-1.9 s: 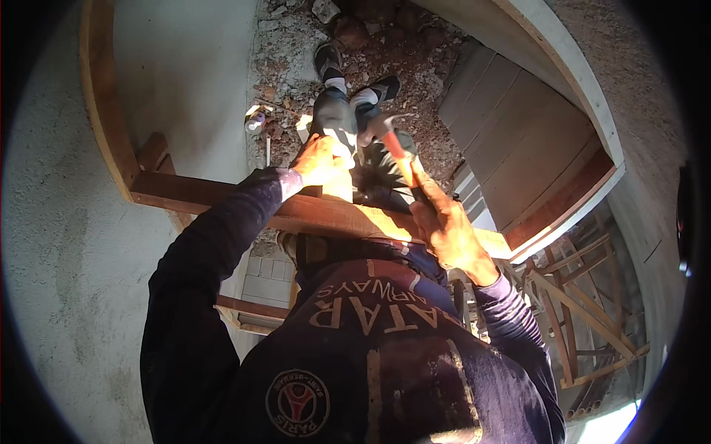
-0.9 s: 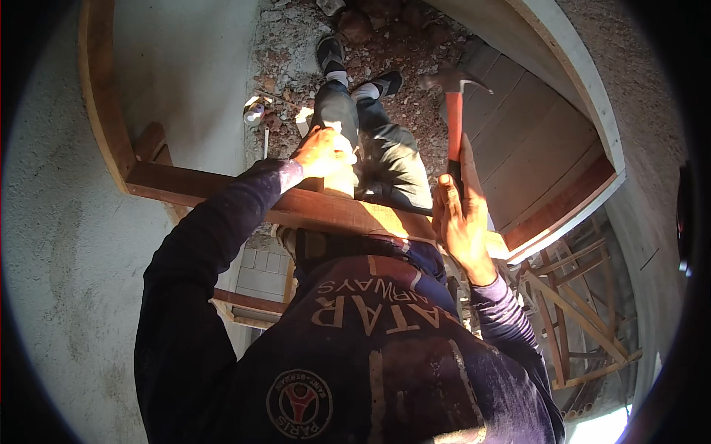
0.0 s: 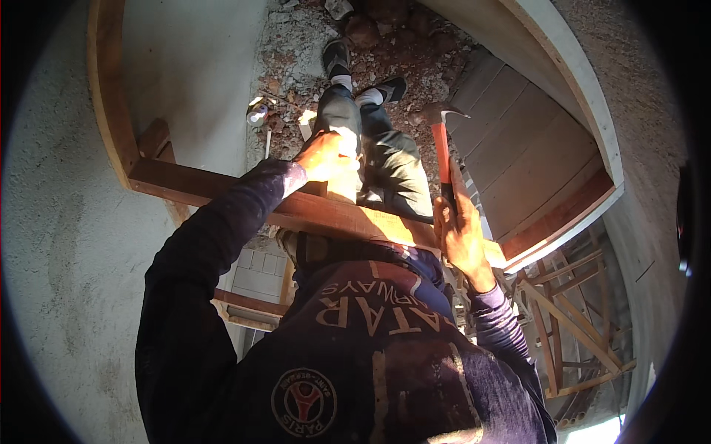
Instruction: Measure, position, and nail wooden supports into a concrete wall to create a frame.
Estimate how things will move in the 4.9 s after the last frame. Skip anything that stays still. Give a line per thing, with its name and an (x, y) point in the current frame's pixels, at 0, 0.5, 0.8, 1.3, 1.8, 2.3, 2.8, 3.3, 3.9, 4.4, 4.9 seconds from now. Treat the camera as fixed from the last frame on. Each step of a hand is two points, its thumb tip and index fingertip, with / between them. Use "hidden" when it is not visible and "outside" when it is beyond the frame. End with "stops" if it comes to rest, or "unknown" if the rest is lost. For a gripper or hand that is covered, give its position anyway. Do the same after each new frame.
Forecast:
claw hammer with orange handle: (442, 155) (443, 150) (424, 177) (441, 201) (456, 224) (470, 246) (443, 241) (480, 255) (479, 219) (440, 129) (386, 110)
long pale wooden plank: hidden hidden (292, 226) (322, 173) (327, 165) (321, 223) (317, 236) (321, 220) (325, 234) (320, 241) (339, 241)
left hand: (354, 162)/(344, 156) (200, 172)/(189, 140) (281, 231)/(277, 223) (333, 161)/(327, 160) (332, 156)/(321, 152) (335, 218)/(325, 205) (341, 212)/(325, 197) (350, 196)/(329, 179) (354, 205)/(335, 191) (353, 214)/(335, 205) (365, 221)/(350, 204)
right hand: (442, 204)/(443, 185) (425, 203)/(433, 193) (398, 224)/(415, 202) (464, 233)/(517, 198) (501, 248)/(557, 221) (429, 236)/(445, 236) (423, 267)/(433, 261) (443, 261)/(456, 259) (447, 241)/(459, 236) (433, 157)/(440, 151) (400, 139)/(399, 134)

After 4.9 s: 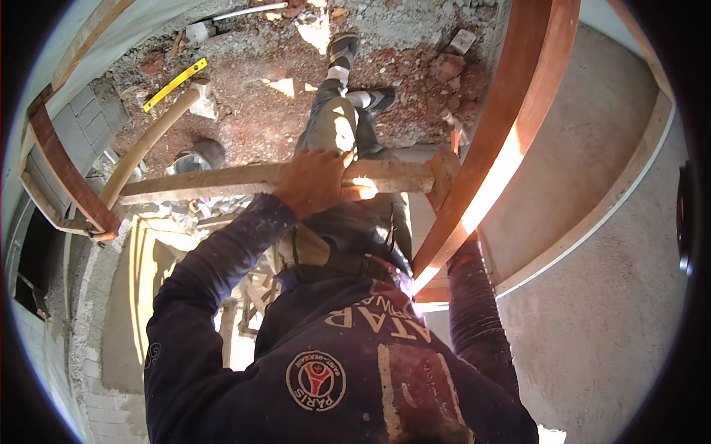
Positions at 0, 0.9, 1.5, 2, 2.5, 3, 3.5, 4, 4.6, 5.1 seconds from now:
claw hammer with orange handle: (455, 142) (447, 142) (448, 140) (444, 178) (439, 174) (448, 154) (486, 219) (457, 220) (485, 197) (489, 201)
long pale wooden plank: (278, 179) (276, 176) (278, 176) (275, 174) (276, 175) (291, 172) (271, 170) stops
left hand: (362, 194)/(343, 160) (372, 195)/(347, 157) (370, 191)/(342, 162) (358, 186)/(329, 161) (356, 186)/(329, 160) (347, 185)/(322, 161) (327, 185)/(308, 157) (322, 187)/(309, 155) (329, 188)/(309, 157) (340, 187)/(318, 159)
right hand: (439, 166)/(434, 159) (436, 166)/(430, 160) (433, 171)/(426, 163) (430, 169)/(422, 158) (420, 165)/(416, 152) (434, 172)/(430, 171) (475, 248)/(462, 240) (456, 256)/(448, 257) (462, 222)/(463, 225) (479, 221)/(466, 219)

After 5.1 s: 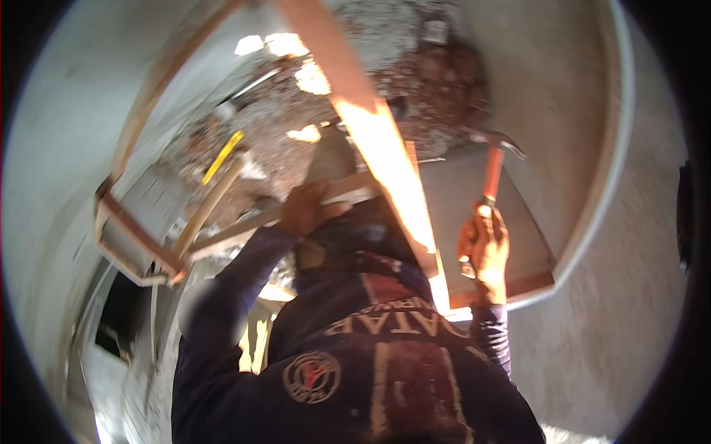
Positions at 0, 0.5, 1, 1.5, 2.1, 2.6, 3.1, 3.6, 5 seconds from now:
claw hammer with orange handle: (491, 183) (515, 202) (537, 210) (541, 221) (509, 215) (535, 207) (524, 207) (557, 225) (468, 207)
left hand: (349, 209)/(329, 190) (341, 208)/(323, 188) (339, 213)/(323, 189) (339, 214)/(325, 188) (339, 215)/(323, 188) (349, 213)/(328, 185) (357, 208)/(337, 183) (339, 207)/(323, 185) (332, 214)/(320, 182)
right hand: (485, 207)/(474, 209) (501, 236)/(492, 241) (515, 236)/(506, 247) (498, 234)/(490, 245) (492, 246)/(487, 252) (524, 231)/(514, 237) (514, 236)/(505, 240) (536, 250)/(525, 256) (472, 239)/(466, 253)

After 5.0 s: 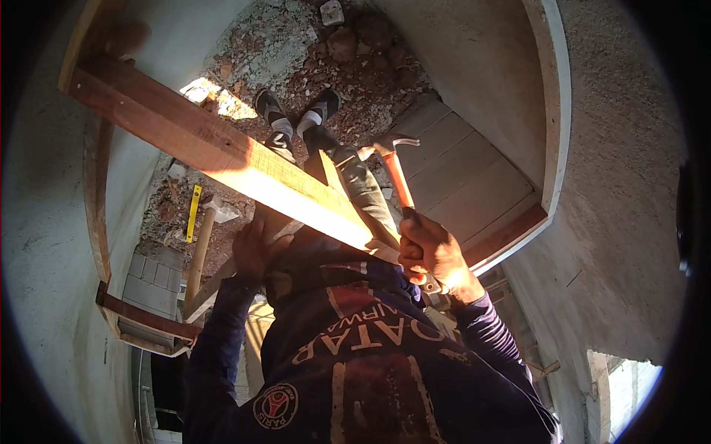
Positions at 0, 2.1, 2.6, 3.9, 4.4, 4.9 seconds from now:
claw hammer with orange handle: (400, 185) (450, 156) (423, 161) (450, 172) (416, 156) (421, 161)
long pale wooden plank: (250, 253) (247, 242) (244, 249) (246, 248) (237, 238) (245, 152)
left hand: (288, 239)/(264, 216) (309, 216)/(281, 200) (307, 218)/(279, 201) (286, 237)/(263, 222) (282, 209)/(255, 199) (277, 146)/(265, 147)
right hand: (416, 216)/(417, 230) (457, 179)/(461, 197) (434, 189)/(438, 204) (439, 200)/(439, 217) (398, 197)/(407, 203) (395, 209)/(414, 193)

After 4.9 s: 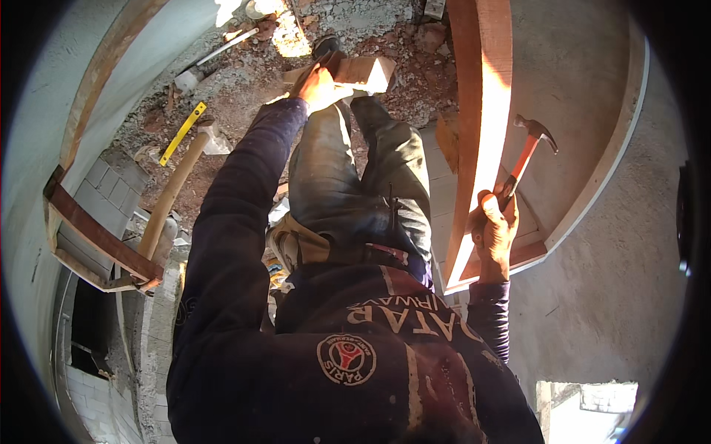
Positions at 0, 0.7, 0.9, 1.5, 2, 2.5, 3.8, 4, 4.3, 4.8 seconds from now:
claw hammer with orange handle: (520, 166) (523, 164) (529, 167) (546, 191) (558, 227) (468, 196) (486, 304) (476, 208) (451, 191) (493, 278)
long pale wooden plank: (311, 81) (345, 38) stops
left hand: (350, 92)/(331, 88) (451, 161)/(468, 127) (459, 156)/(473, 121) (475, 158)/(490, 129) (478, 152)/(492, 125) (471, 142)/(484, 115) (466, 133)/(484, 108) (467, 135)/(486, 110) (466, 138)/(483, 114) (462, 129)/(482, 109)
right hand: (487, 196)/(494, 190) (480, 182)/(493, 186) (483, 180)/(496, 185) (521, 198)/(520, 198) (546, 236)/(537, 220) (437, 225)/(444, 221) (442, 263)/(440, 263) (445, 240)/(451, 232) (428, 223)/(440, 219) (444, 256)/(447, 250)

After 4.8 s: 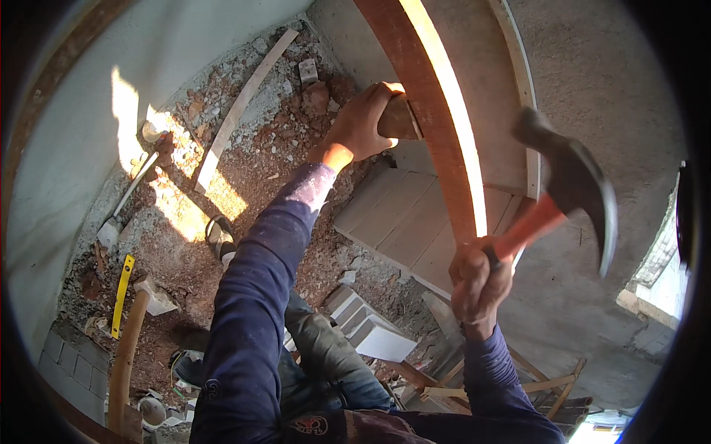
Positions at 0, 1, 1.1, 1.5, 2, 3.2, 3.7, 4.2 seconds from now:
claw hammer with orange handle: (537, 222) (428, 202) (464, 204) (548, 255) (452, 184) (476, 197) (559, 322) (455, 188)
right hand: (472, 252)/(469, 248) (433, 242)/(434, 228) (440, 249)/(445, 236) (472, 257)/(465, 258) (449, 228)/(453, 213) (449, 235)/(453, 229) (468, 246)/(469, 250) (438, 223)/(441, 226)

